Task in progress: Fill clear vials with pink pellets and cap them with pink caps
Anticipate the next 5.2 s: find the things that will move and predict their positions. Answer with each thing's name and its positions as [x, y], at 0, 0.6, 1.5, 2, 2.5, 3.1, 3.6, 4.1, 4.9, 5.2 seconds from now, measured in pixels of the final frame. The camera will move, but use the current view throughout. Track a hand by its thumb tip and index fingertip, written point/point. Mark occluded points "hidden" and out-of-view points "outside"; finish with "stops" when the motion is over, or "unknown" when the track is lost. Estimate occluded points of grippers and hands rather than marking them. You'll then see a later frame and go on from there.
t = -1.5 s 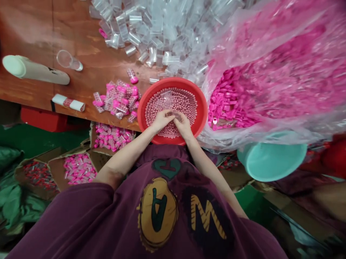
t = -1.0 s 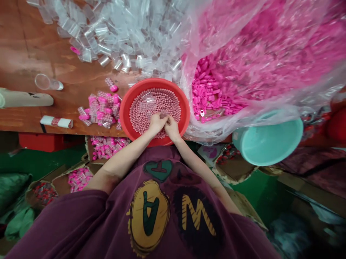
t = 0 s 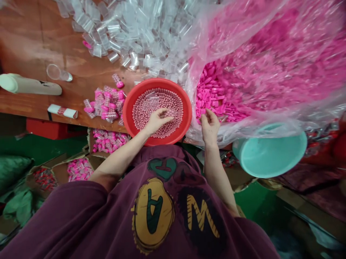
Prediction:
clear plastic vial: [167, 114] [169, 113] [167, 124] [164, 122] [155, 115] [83, 87] stops
pink vial cap: [206, 114] [175, 108] [171, 118] [168, 117] [160, 111] [86, 92] stops
clear plastic vial: hidden hidden hidden hidden [168, 123] [149, 115] [157, 116] [175, 116] [171, 113] [169, 116]
pink vial cap: hidden hidden hidden hidden hidden hidden hidden [202, 118] [179, 105] [172, 108]
left hand: [173, 118]/[170, 112] [171, 116]/[169, 113] [170, 120]/[171, 117] [166, 120]/[168, 118] [155, 112]/[156, 110] [148, 115]/[148, 112] [158, 121]/[159, 118] [177, 121]/[178, 114] [174, 116]/[175, 112] [173, 113]/[175, 110]
right hand: [202, 113]/[203, 108] [174, 110]/[171, 107] [171, 121]/[165, 118] [167, 119]/[163, 115] [172, 113]/[165, 114] [151, 115]/[151, 115] [174, 123]/[172, 124] [196, 119]/[197, 121] [183, 111]/[183, 107] [176, 113]/[175, 111]

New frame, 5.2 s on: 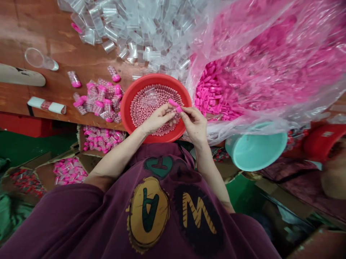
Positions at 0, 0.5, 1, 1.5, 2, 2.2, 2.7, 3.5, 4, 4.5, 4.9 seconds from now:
clear plastic vial: [173, 115] [175, 118] [174, 120] [178, 123] [175, 121] [170, 124] [99, 101] hidden hidden hidden hidden
pink vial cap: [176, 106] [180, 109] [180, 114] [183, 114] [181, 117] [173, 121] [99, 95] hidden hidden hidden hidden
clear plastic vial: hidden hidden hidden hidden hidden hidden [156, 102] [159, 109] [173, 112] [180, 118] [173, 120]
pink vial cap: hidden hidden hidden hidden hidden hidden hidden hidden [199, 111] [194, 101] [175, 108]
left hand: [178, 112]/[178, 108] [185, 112]/[182, 112] [180, 115]/[178, 116] [184, 116]/[180, 119] [181, 124]/[178, 120] [175, 126]/[173, 122] [112, 101]/[109, 91] [158, 114]/[160, 115] [174, 118]/[176, 109] [182, 114]/[184, 116] [175, 113]/[173, 118]
right hand: [180, 112]/[179, 109] [191, 110]/[181, 109] [173, 123]/[178, 109] [169, 127]/[182, 107] [171, 128]/[180, 112] [166, 129]/[170, 117] [152, 103]/[156, 102] [197, 115]/[194, 114] [198, 111]/[196, 109] [197, 108]/[192, 99] [180, 115]/[174, 106]

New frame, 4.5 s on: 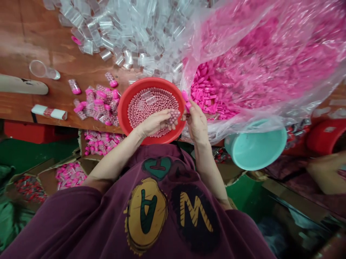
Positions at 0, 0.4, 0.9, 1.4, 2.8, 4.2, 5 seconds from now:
clear plastic vial: [173, 117] [167, 120] [166, 119] [166, 122] [167, 129] [166, 124] [165, 128]
pink vial cap: [187, 101] [168, 108] [166, 106] [168, 111] [173, 121] [171, 120] [167, 120]
left hand: [174, 114]/[177, 116] [168, 113]/[167, 118] [168, 112]/[169, 114] [170, 116]/[171, 119] [175, 125]/[170, 130] [171, 126]/[168, 120] [166, 120]/[167, 121]
right hand: [189, 107]/[184, 99] [173, 114]/[168, 106] [171, 112]/[168, 107] [172, 116]/[167, 111] [173, 109]/[166, 107] [161, 129]/[168, 114] [159, 131]/[164, 116]

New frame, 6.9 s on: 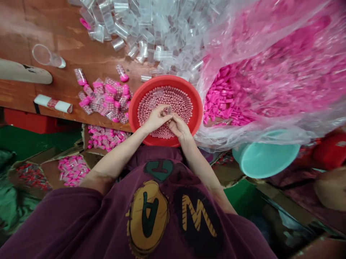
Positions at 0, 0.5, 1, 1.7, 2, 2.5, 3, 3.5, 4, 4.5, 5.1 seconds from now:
clear plastic vial: [167, 111] [172, 114] [168, 106] [186, 116] [182, 122] [175, 123] [168, 125] [168, 125] [176, 124] [176, 121] [175, 126]
pink vial cap: hidden hidden hidden [211, 120] [207, 121] [184, 121] [176, 122] [178, 120] [183, 116] [181, 115] [179, 118]
left hand: [171, 116]/[171, 109] [178, 118]/[174, 114] [168, 112]/[171, 112] [188, 119]/[189, 114] [183, 115]/[188, 117] [174, 108]/[181, 123] [168, 107]/[174, 124] [168, 108]/[177, 122] [173, 127]/[181, 120] [176, 126]/[179, 119] [183, 121]/[178, 123]
right hand: [170, 112]/[168, 114] [173, 112]/[172, 115] [213, 116]/[208, 119] [208, 115]/[207, 116] [209, 116]/[207, 112] [185, 120]/[183, 119] [177, 122]/[175, 119] [178, 121]/[176, 118] [187, 115]/[182, 113] [186, 116]/[181, 112] [183, 120]/[178, 118]

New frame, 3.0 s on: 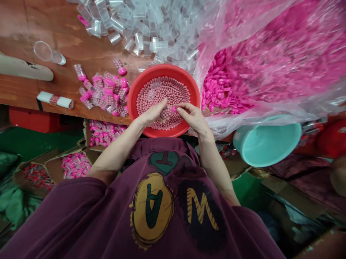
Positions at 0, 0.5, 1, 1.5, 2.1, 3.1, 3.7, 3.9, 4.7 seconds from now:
clear plastic vial: [167, 113] [167, 113] [174, 111] [175, 108] [174, 111] [173, 121] [175, 118] stops
pink vial cap: [175, 109] [176, 107] [181, 101] [179, 100] [177, 103] [177, 114] [180, 111] stops
left hand: [166, 94]/[174, 113] [166, 95]/[176, 110] [172, 113]/[180, 107] [175, 113]/[177, 106] [181, 105]/[177, 109] [179, 113]/[174, 118] [180, 112]/[177, 115] [182, 111]/[179, 113] [183, 111]/[178, 114]
right hand: [176, 108]/[174, 107] [177, 107]/[175, 105] [185, 98]/[180, 98] [184, 100]/[179, 97] [181, 104]/[176, 103] [179, 116]/[175, 115] [183, 111]/[179, 109] stops

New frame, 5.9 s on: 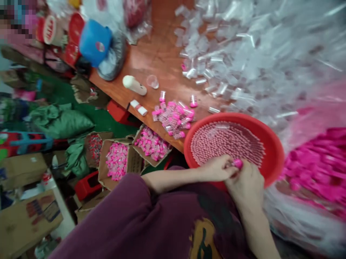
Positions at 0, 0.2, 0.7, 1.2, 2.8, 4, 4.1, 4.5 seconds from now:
clear plastic vial: [231, 165] [222, 162] [216, 165] [187, 129] hidden [196, 106] stops
pink vial cap: [238, 164] [227, 159] [221, 162] [192, 126] hidden [194, 103] stops
clear plastic vial: hidden hidden hidden hidden [241, 169] [236, 164] [233, 163] [232, 168]
left hand: [238, 171]/[233, 168] [233, 168]/[225, 165] [218, 164]/[219, 163] [187, 127]/[186, 122] [239, 181]/[232, 168] [247, 154]/[244, 167] [244, 147]/[240, 166] [247, 156]/[223, 168]
right hand: [229, 166]/[234, 161] [223, 164]/[227, 158] [214, 162]/[216, 160] [209, 154]/[216, 144] [243, 173]/[236, 168] [252, 170]/[245, 159] [242, 170]/[237, 159] [226, 172]/[233, 171]

